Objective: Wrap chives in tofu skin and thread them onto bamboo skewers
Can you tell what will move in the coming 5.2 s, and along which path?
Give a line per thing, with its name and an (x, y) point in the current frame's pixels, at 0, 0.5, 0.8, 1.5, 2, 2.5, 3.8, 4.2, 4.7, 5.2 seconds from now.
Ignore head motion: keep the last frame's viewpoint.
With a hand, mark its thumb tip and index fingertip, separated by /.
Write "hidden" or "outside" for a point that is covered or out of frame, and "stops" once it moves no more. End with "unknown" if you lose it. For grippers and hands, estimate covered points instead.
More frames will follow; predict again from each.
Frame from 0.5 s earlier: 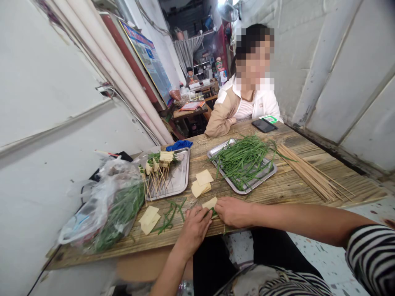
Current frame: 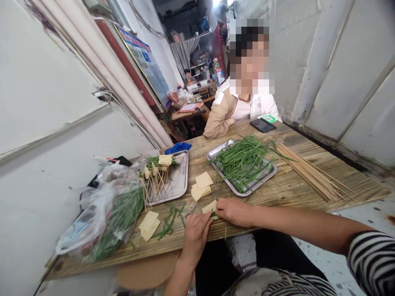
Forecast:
left hand: (210, 221)/(215, 213) (210, 221)/(215, 220) (208, 221)/(212, 213) (210, 225)/(216, 217) (209, 222)/(215, 219) (210, 219)/(216, 217) (209, 220)/(213, 220) (209, 217)/(213, 223) (209, 223)/(213, 217) (208, 220)/(213, 219)

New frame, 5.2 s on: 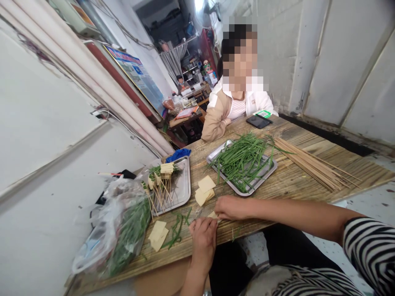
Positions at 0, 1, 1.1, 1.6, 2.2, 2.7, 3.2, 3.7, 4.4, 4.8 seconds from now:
pale yellow tofu skin sheet: (213, 216) (213, 214) (214, 212) (214, 213) (215, 211) (216, 208) stops
bamboo skewer: hidden hidden hidden hidden hidden hidden (305, 158) (276, 175) (248, 224) (248, 224)
left hand: (214, 223)/(219, 222) (214, 218)/(217, 221) (214, 217)/(217, 221) (212, 225)/(217, 216) (214, 215)/(216, 210) (211, 216)/(217, 209) (212, 216)/(218, 208) (214, 214)/(218, 208) stops
right hand: (219, 218)/(221, 217) (218, 217)/(220, 215) (219, 217)/(221, 217) (220, 216)/(224, 216) (218, 212)/(221, 211) (283, 163)/(283, 165) (309, 159)/(312, 164) (290, 187)/(277, 177) (276, 245)/(259, 231) (276, 244)/(259, 230)

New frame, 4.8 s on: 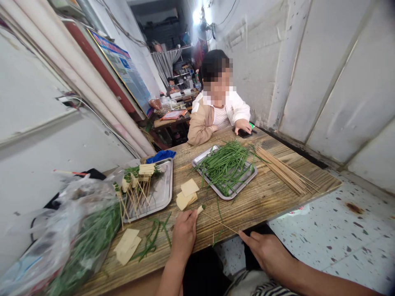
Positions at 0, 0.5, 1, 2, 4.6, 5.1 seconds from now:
pale yellow tofu skin sheet: (199, 210) (199, 211) (199, 211) (199, 210) (207, 199) (207, 199)
bamboo skewer: (228, 227) (229, 227) (228, 228) (222, 222) (239, 208) (239, 208)
right hand: (253, 245)/(239, 232) (252, 245)/(238, 233) (251, 247)/(234, 233) (231, 229)/(224, 225) (219, 156)/(218, 157) (213, 152)/(215, 154)

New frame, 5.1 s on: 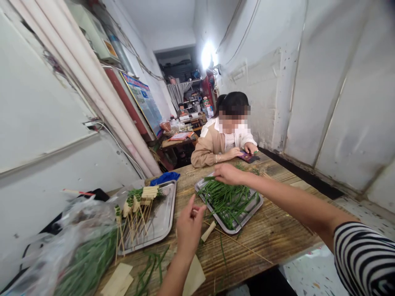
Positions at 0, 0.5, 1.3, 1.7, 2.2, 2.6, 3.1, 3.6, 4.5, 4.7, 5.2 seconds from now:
small bunch of green chives: (213, 178) (218, 186) (227, 195) (223, 185) (223, 187) (223, 196) (223, 209) (220, 205) (211, 209) (207, 216) (198, 243)
right hand: (217, 178)/(218, 180) (223, 192)/(225, 194) (230, 197)/(230, 198) (224, 186)/(229, 188) (221, 180)/(225, 185) (224, 193)/(228, 197) (224, 194)/(226, 194) (220, 193)/(224, 192) (211, 194)/(211, 198) (210, 204)/(211, 208) (197, 219)/(203, 214)

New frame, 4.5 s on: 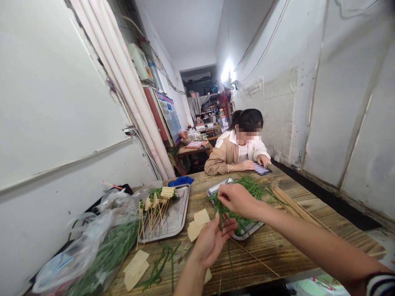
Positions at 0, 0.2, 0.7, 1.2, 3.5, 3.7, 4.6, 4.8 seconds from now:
pale yellow tofu skin sheet: (207, 275) (207, 275) (207, 275) (207, 275) (207, 275) (207, 275) (196, 264) (196, 264)
small bunch of green chives: (221, 210) (218, 215) (209, 234) (195, 262) (194, 270) (195, 267) (200, 271) (200, 271)
left hand: (222, 214)/(229, 221) (202, 208)/(202, 208) (216, 215)/(221, 220) (196, 270)/(198, 257) unknown
right hand: (222, 197)/(222, 200) (221, 205)/(221, 208) (210, 215)/(214, 212) (196, 262)/(201, 260) (202, 268)/(196, 266) (200, 266)/(195, 268) (205, 283)/(207, 277) (208, 282)/(207, 278)

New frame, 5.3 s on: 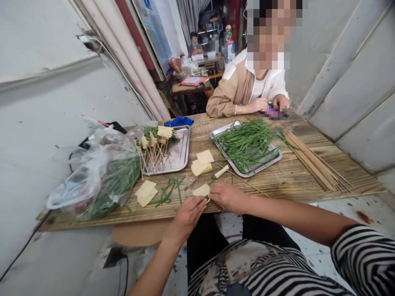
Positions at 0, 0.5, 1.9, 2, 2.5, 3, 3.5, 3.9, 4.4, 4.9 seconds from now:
left hand: (204, 208)/(209, 201) (202, 202)/(207, 201) (198, 207)/(202, 200) (199, 207)/(204, 200) (200, 202)/(204, 201) (202, 198)/(204, 201) (201, 199)/(204, 199) (196, 199)/(200, 198) (198, 198)/(200, 199) (198, 200)/(200, 194)
right hand: (211, 200)/(213, 200) (209, 198)/(210, 201) (206, 202)/(210, 202) (206, 202)/(211, 202) (206, 201)/(211, 201) (205, 199)/(213, 200) (206, 202)/(208, 201) (205, 200)/(209, 199) (204, 197)/(206, 196) (204, 197)/(207, 198)

